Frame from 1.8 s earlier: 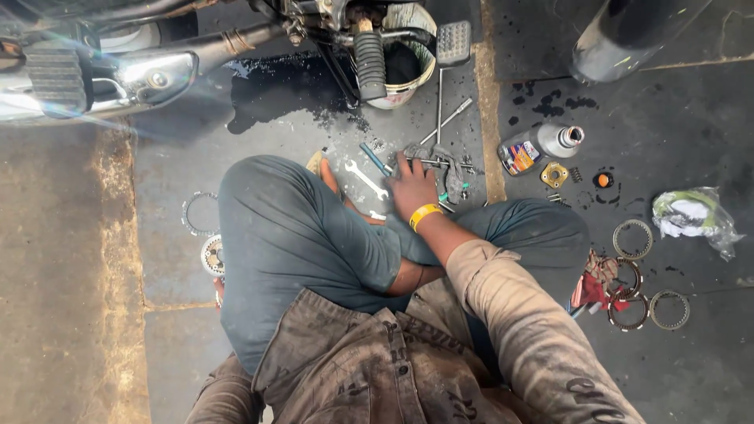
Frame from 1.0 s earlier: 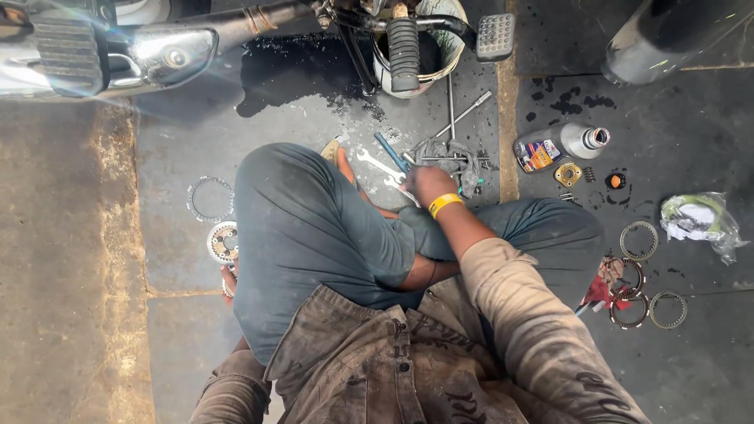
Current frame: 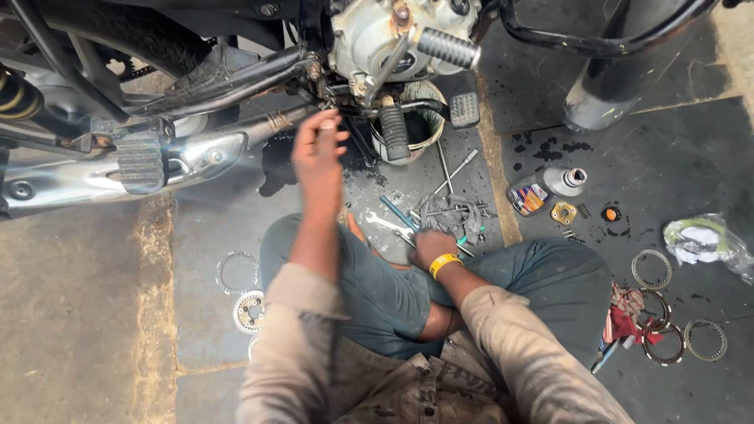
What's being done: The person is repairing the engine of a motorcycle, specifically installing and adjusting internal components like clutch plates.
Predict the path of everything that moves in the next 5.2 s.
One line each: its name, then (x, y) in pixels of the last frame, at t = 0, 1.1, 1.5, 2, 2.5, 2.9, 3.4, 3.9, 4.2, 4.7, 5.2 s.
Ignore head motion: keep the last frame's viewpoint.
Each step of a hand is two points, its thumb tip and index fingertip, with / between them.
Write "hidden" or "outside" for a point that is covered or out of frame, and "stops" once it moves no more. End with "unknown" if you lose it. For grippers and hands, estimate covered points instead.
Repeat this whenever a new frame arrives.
silver open-ended spanner: (408, 239) (351, 110) (348, 113) (304, 119) (336, 129) (353, 108) (300, 150) (351, 116) (354, 107) (367, 107) (298, 140)
left hand: (329, 131)/(333, 119) (350, 135)/(328, 103) (357, 137)/(331, 101) (350, 142)/(340, 123) (338, 129)/(340, 122) (342, 131)/(344, 121) (321, 147)/(330, 131) (343, 133)/(350, 129) (344, 132)/(350, 128) (343, 135)/(349, 129) (341, 139)/(349, 134)
right hand: (416, 249)/(419, 242) (371, 115)/(364, 113) (367, 123)/(360, 114) (286, 125)/(265, 129) (344, 140)/(351, 176) (363, 119)/(380, 146) (289, 168)/(291, 183) (369, 123)/(378, 155) (373, 113)/(380, 140) (391, 108)/(392, 131) (305, 158)/(309, 184)

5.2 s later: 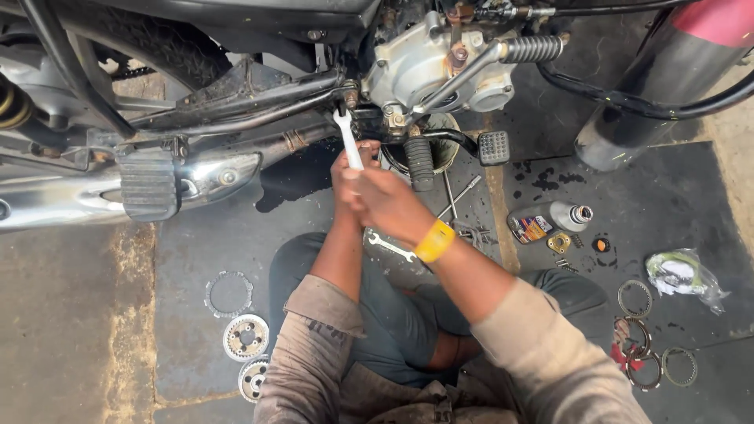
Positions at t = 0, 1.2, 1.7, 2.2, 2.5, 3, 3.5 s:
silver open-ended spanner: (352, 150) (351, 106) (416, 125) (357, 144) (336, 129) (570, 345) (567, 343)
left hand: (369, 147)/(375, 142) (367, 150)/(362, 136) (374, 143)/(380, 141) (375, 144)/(379, 143) (367, 140)/(365, 133) (406, 113)/(401, 99) (407, 107)/(419, 110)
right hand: (354, 168)/(354, 195) (333, 120)/(315, 122) (427, 133)/(442, 164) (344, 147)/(326, 152) (344, 158)/(341, 188) (569, 364)/(565, 377) (568, 362)/(563, 374)

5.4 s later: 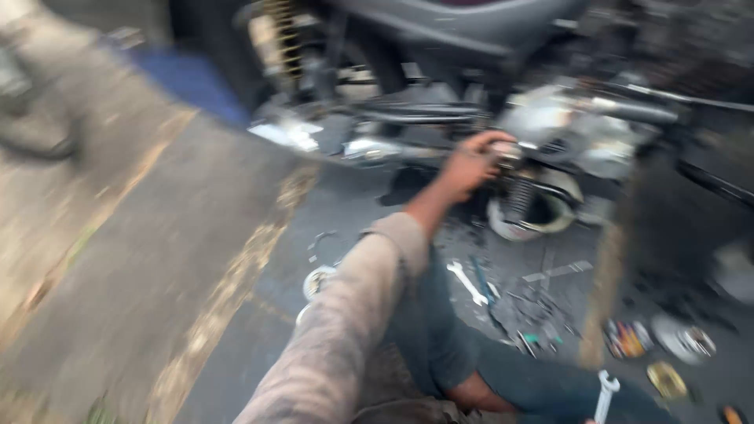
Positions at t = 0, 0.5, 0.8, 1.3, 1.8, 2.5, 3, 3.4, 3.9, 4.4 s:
silver open-ended spanner: hidden (514, 309) (501, 144) (486, 130) (460, 159) (496, 147) (444, 127) (501, 143) (500, 144) (453, 162)
left hand: (504, 152)/(510, 142) (489, 154)/(497, 138) (448, 166)/(451, 147) (452, 165)/(455, 164) (454, 169)/(458, 171) (459, 169)/(464, 173) (439, 173)/(447, 172) (460, 165)/(464, 169) (458, 164)/(462, 168) (452, 163)/(460, 166)

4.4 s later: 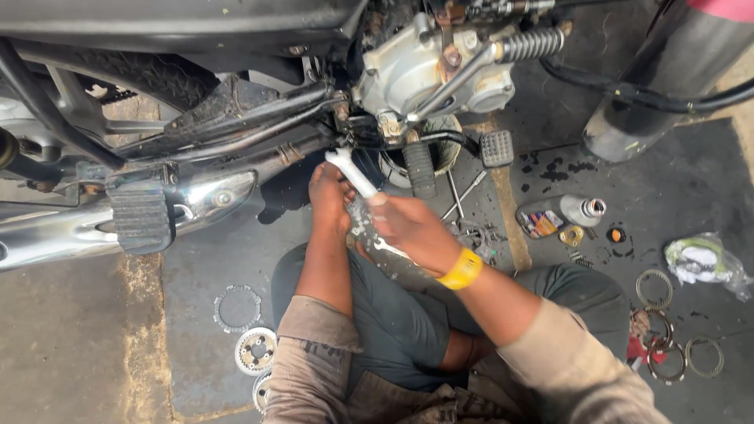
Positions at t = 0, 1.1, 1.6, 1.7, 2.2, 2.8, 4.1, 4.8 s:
silver open-ended spanner: (359, 180) (370, 163) (407, 129) (409, 127) (404, 142) (415, 128) (393, 127) (399, 122)
right hand: (376, 200)/(373, 218) (376, 182)/(377, 205) (425, 133)/(447, 160) (426, 134)/(450, 161) (411, 153)/(419, 188) (435, 130)/(439, 151) (402, 138)/(429, 173) (412, 122)/(444, 149)

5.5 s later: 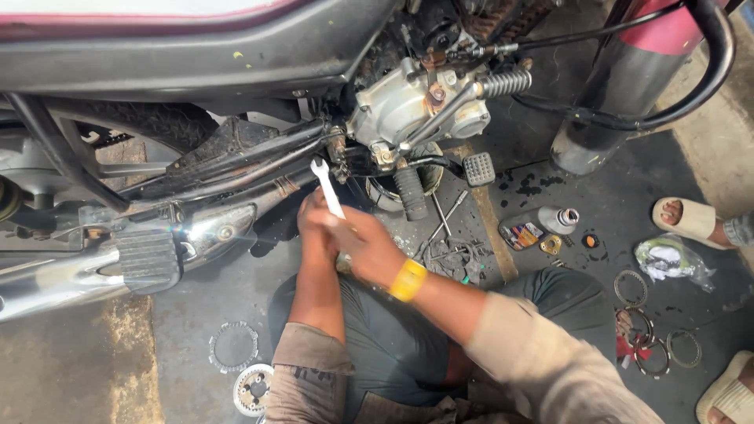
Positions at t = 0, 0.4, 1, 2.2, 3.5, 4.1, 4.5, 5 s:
silver open-ended spanner: (331, 197) (401, 162) (420, 154) hidden (416, 157) hidden hidden hidden
kick-start lever with ribbed rubber grip: (451, 108) (451, 108) (451, 108) (355, 119) hidden hidden hidden (514, 78)
left hand: (318, 196)/(330, 189) (337, 188)/(345, 189) (371, 296)/(365, 272) (371, 228)/(357, 220) (489, 98)/(572, 68) (487, 104)/(559, 66) (499, 95)/(567, 63) (543, 85)/(534, 70)
right hand: (330, 219)/(314, 225) (417, 171)/(404, 190) (423, 166)/(406, 166) (388, 149)/(377, 159) (421, 164)/(402, 167) (398, 153)/(395, 150) (396, 155)/(396, 147) (376, 151)/(365, 147)

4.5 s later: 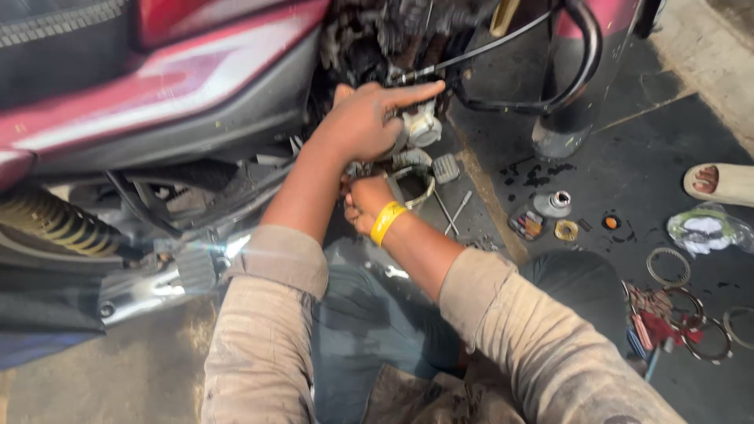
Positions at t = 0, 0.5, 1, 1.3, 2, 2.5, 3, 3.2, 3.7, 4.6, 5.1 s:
silver open-ended spanner: hidden hidden hidden hidden (339, 216) hidden hidden hidden hidden hidden (315, 252)
kick-start lever with ribbed rubber grip: hidden (412, 102) (415, 98) (417, 95) (408, 102) (411, 97) (408, 95) (412, 96) (422, 109) (415, 99) (396, 136)
left hand: (393, 122)/(442, 85) (423, 108)/(419, 96) (432, 108)/(423, 101) (433, 103)/(421, 92) (422, 107)/(414, 95) (427, 108)/(420, 97) (424, 104)/(415, 94) (430, 103)/(424, 91) (443, 113)/(435, 107) (435, 104)/(420, 102) (427, 135)/(401, 137)
right hand: (349, 181)/(346, 175) (328, 181)/(317, 180) (318, 195)/(304, 191) (322, 194)/(307, 187) (336, 217)/(328, 226) (335, 203)/(327, 213) (326, 190)/(321, 193) (333, 192)/(329, 192) (336, 176)/(334, 176) (317, 208)/(299, 202) (321, 261)/(323, 274)

